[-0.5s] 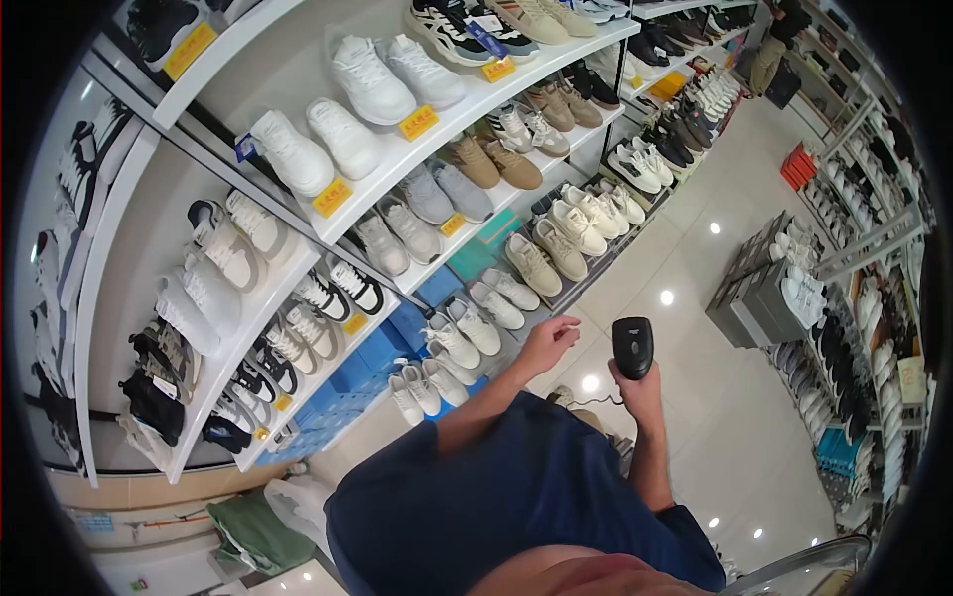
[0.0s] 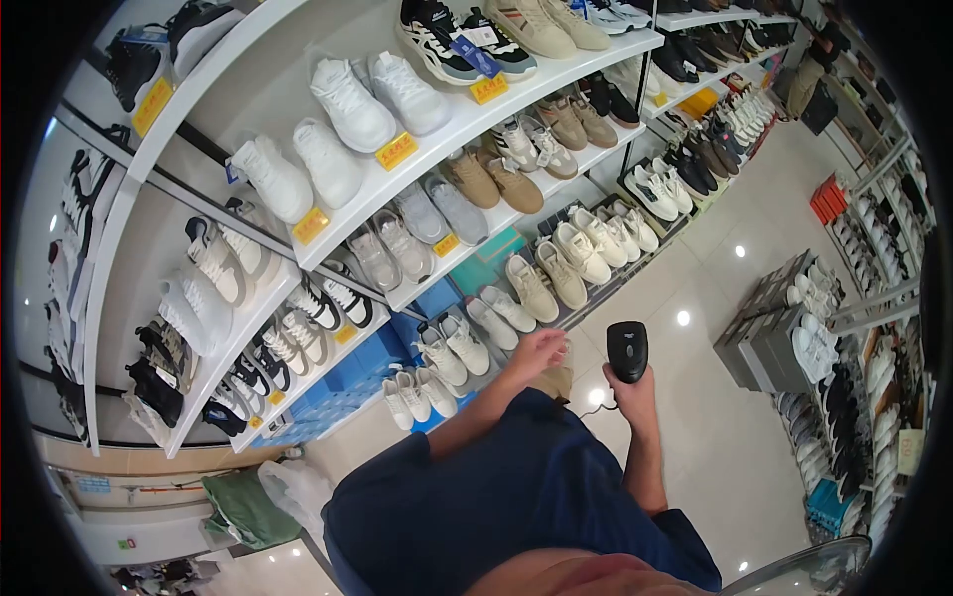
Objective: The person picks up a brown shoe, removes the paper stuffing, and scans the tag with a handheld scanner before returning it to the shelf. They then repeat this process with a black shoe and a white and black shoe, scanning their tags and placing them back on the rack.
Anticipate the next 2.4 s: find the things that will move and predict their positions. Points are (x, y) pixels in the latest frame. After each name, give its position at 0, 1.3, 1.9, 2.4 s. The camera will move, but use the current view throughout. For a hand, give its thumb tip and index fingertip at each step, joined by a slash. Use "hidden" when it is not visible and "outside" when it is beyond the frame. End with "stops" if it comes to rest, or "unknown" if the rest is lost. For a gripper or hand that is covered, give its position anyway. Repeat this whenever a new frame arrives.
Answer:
black handheld barcode scanner: (627, 350) (644, 142) (644, 121) (633, 65)
black and white sneaker: (497, 45) (497, 45) (509, 25) (620, 138)
left hand: (561, 340)/(565, 334) (532, 49)/(543, 61) (552, 54)/(557, 59) (617, 187)/(621, 191)
right hand: (606, 367)/(614, 366) (635, 159)/(637, 157) (641, 136)/(644, 138) (658, 73)/(612, 70)

